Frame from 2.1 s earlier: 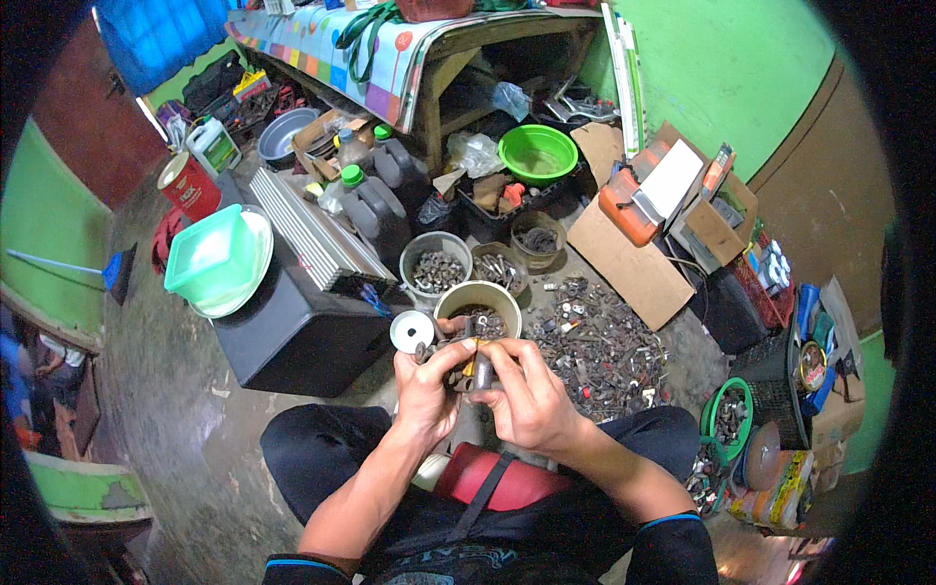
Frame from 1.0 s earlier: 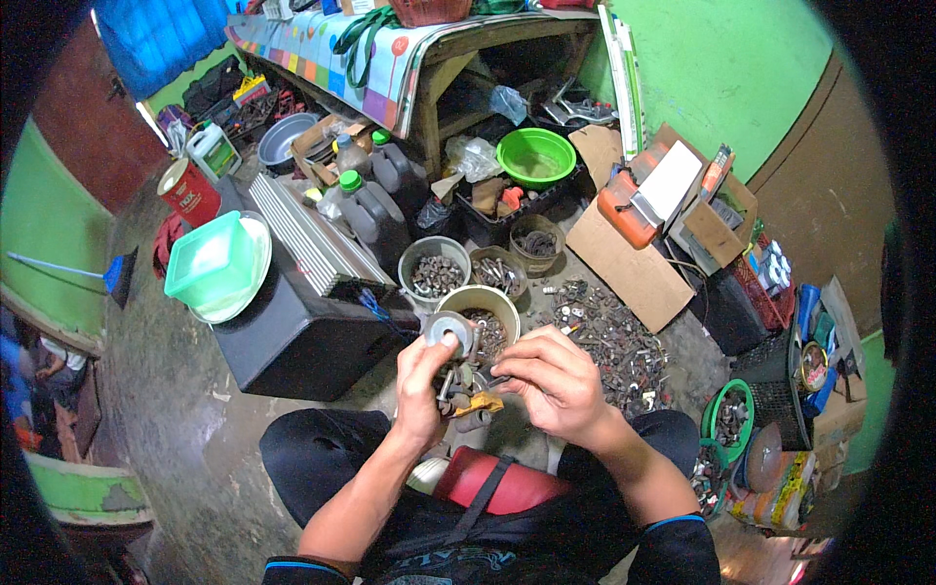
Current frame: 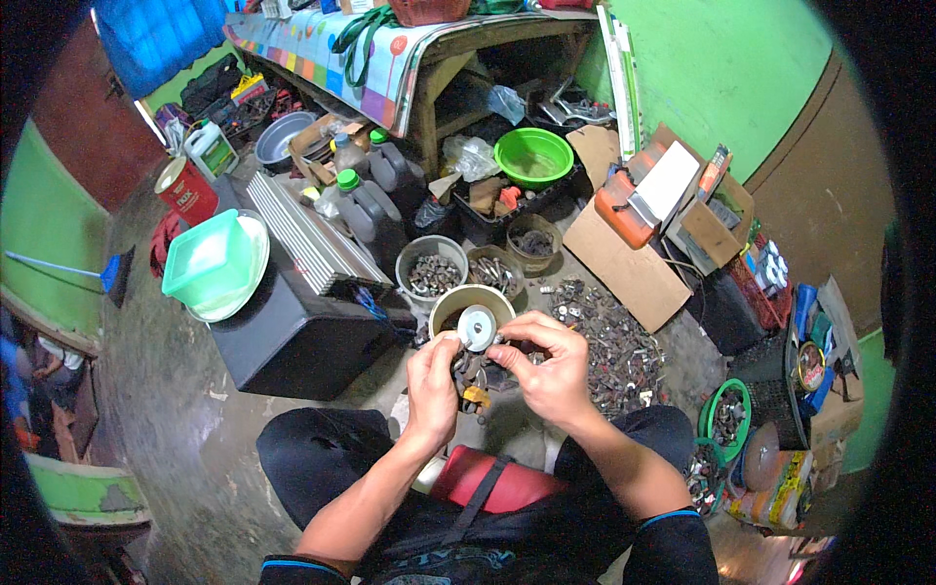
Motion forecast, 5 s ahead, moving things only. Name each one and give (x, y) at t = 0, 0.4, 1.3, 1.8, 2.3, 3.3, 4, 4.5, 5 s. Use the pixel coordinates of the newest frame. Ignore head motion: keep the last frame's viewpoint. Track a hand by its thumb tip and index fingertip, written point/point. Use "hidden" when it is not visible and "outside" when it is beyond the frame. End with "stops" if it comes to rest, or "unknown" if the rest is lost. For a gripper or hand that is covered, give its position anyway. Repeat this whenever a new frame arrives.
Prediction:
handful of scrap metal parts: (474, 380) (456, 376) (469, 375) (452, 373) (463, 340) (481, 333) (494, 325) (480, 333) (499, 349)
round silver metal disc: (477, 328) (459, 325) (490, 325) (504, 304) (735, 328) hidden hidden hidden hidden
left hand: (450, 337)/(471, 346) (444, 330)/(456, 332) (456, 340)/(466, 349) (436, 335)/(454, 340) (445, 296)/(468, 304) (475, 289)/(494, 299) (465, 284)/(493, 282) (441, 303)/(454, 296) (487, 306)/(499, 316)
right hand: (489, 349)/(497, 333) (476, 344)/(478, 329) (506, 309)/(508, 301) (511, 302)/(507, 290) (736, 339)/(742, 320) (658, 447)/(660, 445) (554, 335)/(565, 303) (492, 351)/(510, 315) (522, 332)/(529, 317)

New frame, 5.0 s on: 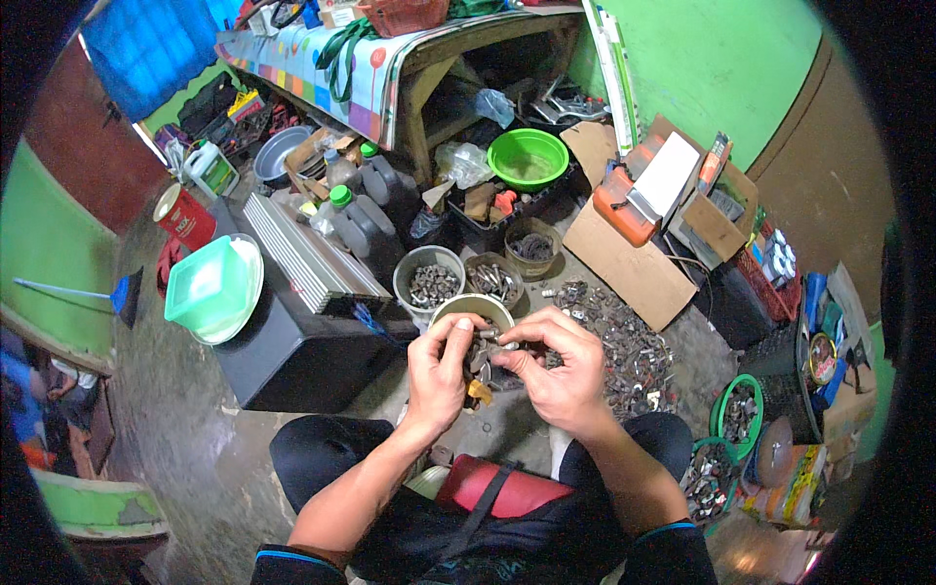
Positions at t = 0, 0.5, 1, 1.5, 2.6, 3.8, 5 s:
handful of scrap metal parts: (484, 366) (374, 333) (385, 341) (461, 351) (474, 385) (367, 329) (468, 371)
left hand: (469, 324)/(484, 332) (339, 306)/(367, 302) (351, 317)/(378, 312) (417, 319)/(453, 312) (460, 344)/(472, 345) (335, 307)/(365, 299) (452, 333)/(471, 332)
right hand: (503, 350)/(509, 335) (507, 337)/(506, 329) (470, 287)/(472, 279) (514, 342)/(515, 328) (570, 309)/(564, 306) (476, 298)/(481, 286) (515, 331)/(514, 322)

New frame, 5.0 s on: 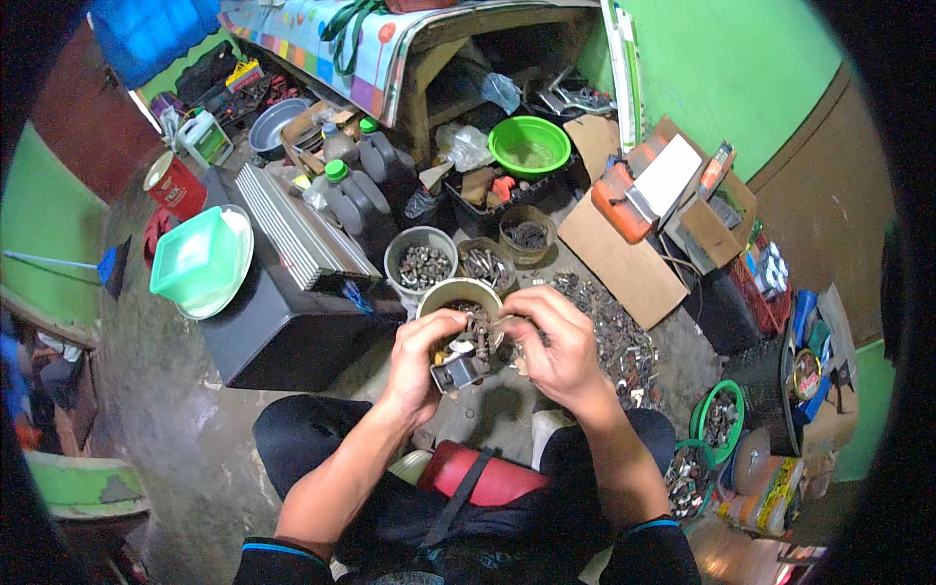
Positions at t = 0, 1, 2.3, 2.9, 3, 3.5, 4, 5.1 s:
handful of scrap metal parts: (462, 357) (339, 295) (465, 337) (398, 322) (399, 322) (417, 331) (460, 342) (445, 334)
left hand: (448, 317)/(467, 317) (310, 273)/(335, 268) (447, 301)/(459, 303) (373, 284)/(395, 285) (377, 284)/(400, 286) (387, 286)/(415, 285) (449, 299)/(466, 292) (411, 311)/(428, 301)
right hand: (514, 320)/(513, 310) (474, 292)/(470, 282) (484, 342)/(486, 324) (513, 340)/(513, 335) (507, 329)/(508, 321) (498, 307)/(499, 295) (476, 345)/(486, 315) (477, 331)/(465, 305)

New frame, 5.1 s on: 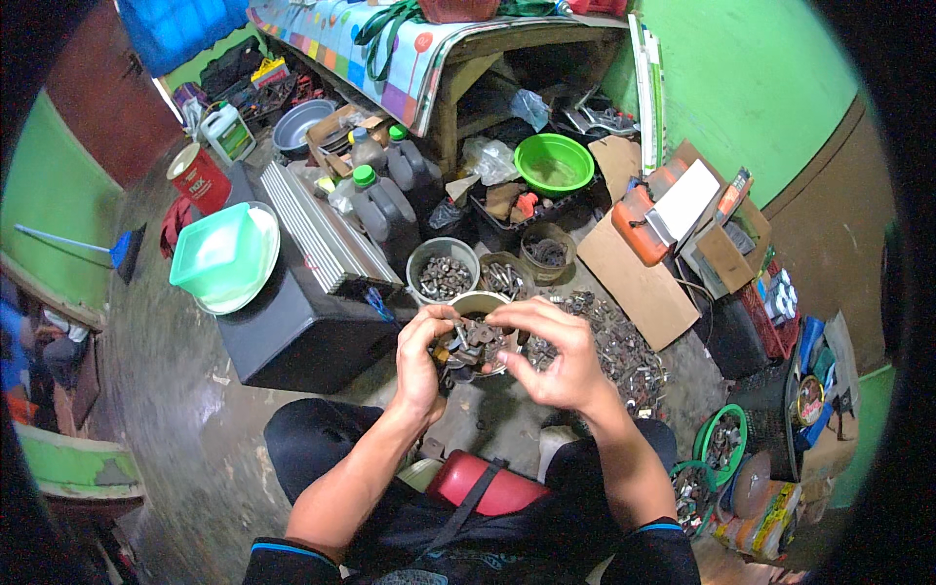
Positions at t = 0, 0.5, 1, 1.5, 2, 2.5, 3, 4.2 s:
handful of scrap metal parts: (471, 347) (480, 352) (472, 351) (477, 334) (474, 329) (454, 326) (402, 295) (307, 306)
short rusty bolt: hidden hidden hidden (507, 335) (522, 306) (514, 307) (522, 306) hidden
left hand: (440, 323)/(456, 314) (462, 329)/(472, 327) (454, 335)/(468, 319) (495, 350)/(479, 306) (494, 341)/(470, 298) (475, 340)/(454, 297) (397, 299)/(386, 269) (275, 296)/(298, 283)
right hand: (506, 346)/(497, 320) (513, 330)/(507, 322) (517, 304)/(515, 290) (507, 340)/(510, 321) (530, 295)/(522, 290) (535, 289)/(522, 285) (520, 297)/(519, 290) (459, 346)/(451, 335)

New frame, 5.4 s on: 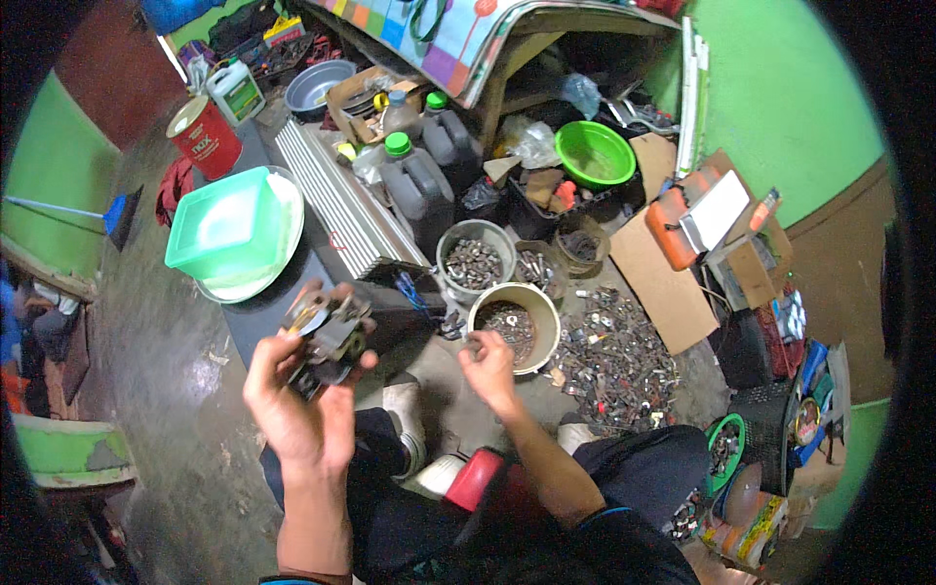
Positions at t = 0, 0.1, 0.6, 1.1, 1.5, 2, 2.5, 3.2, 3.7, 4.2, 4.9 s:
handful of scrap metal parts: (331, 336) (364, 327) (546, 326) (633, 341) (637, 351) (605, 358) (495, 306) (495, 318) (506, 320) (577, 358) (580, 376)
small dark metal piece: (471, 345) (507, 334) hidden hidden hidden hidden hidden hidden hidden hidden hidden
thin metal screw: hidden hidden hidden hidden hidden (639, 354) (619, 316) (574, 323) hidden hidden hidden
left hand: (280, 335)/(315, 284) (321, 324)/(351, 273) (517, 310)/(547, 284) (623, 330)/(642, 285) (624, 354)/(646, 305) (590, 334)/(610, 308) (463, 280)/(492, 250) (459, 290)/(494, 260) (472, 291)/(509, 262) (559, 347)/(581, 314) (580, 355)/(598, 334)
right hand: (461, 352)/(466, 339) (495, 339)/(502, 321) (645, 329)/(647, 308) (665, 376)/(687, 348) (658, 384)/(670, 361) (651, 356)/(659, 348) (606, 322)/(604, 307) (575, 333)/(569, 318) (570, 327)/(570, 312) (628, 352)/(640, 329) (607, 376)/(609, 355)

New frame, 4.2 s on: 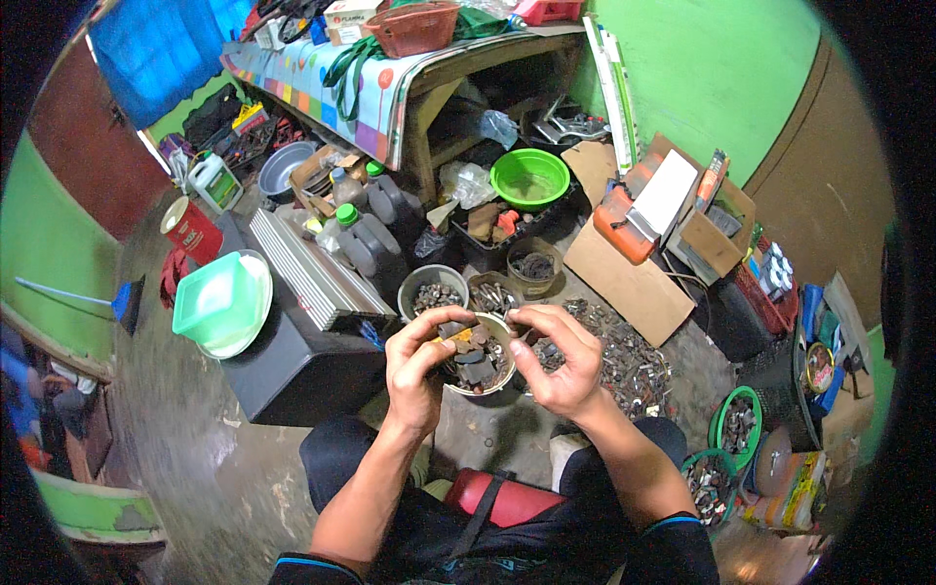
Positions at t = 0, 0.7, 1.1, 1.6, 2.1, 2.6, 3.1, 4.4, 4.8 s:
handful of scrap metal parts: (469, 355) (484, 372) (484, 368) (473, 360) (371, 329) (359, 331) (416, 341) (495, 366) (430, 336)
rusty metal nut: hidden hidden (507, 342) (513, 332) (484, 331) (469, 295) hidden hidden hidden
long thin metal pin: hidden hidden hidden hidden hidden hidden hidden (534, 339) (548, 301)
left hand: (447, 348)/(468, 319) (475, 353)/(496, 334) (468, 353)/(492, 332) (468, 339)/(466, 318) (341, 303)/(351, 290) (329, 310)/(342, 298) (392, 318)/(411, 302) (474, 346)/(496, 323) (404, 315)/(425, 294)
right hand: (517, 342)/(518, 318) (512, 368)/(497, 347) (525, 345)/(516, 330) (515, 343)/(513, 316) (482, 340)/(479, 323) (462, 307)/(458, 286) (498, 319)/(496, 307) (566, 331)/(566, 328) (565, 304)/(567, 300)

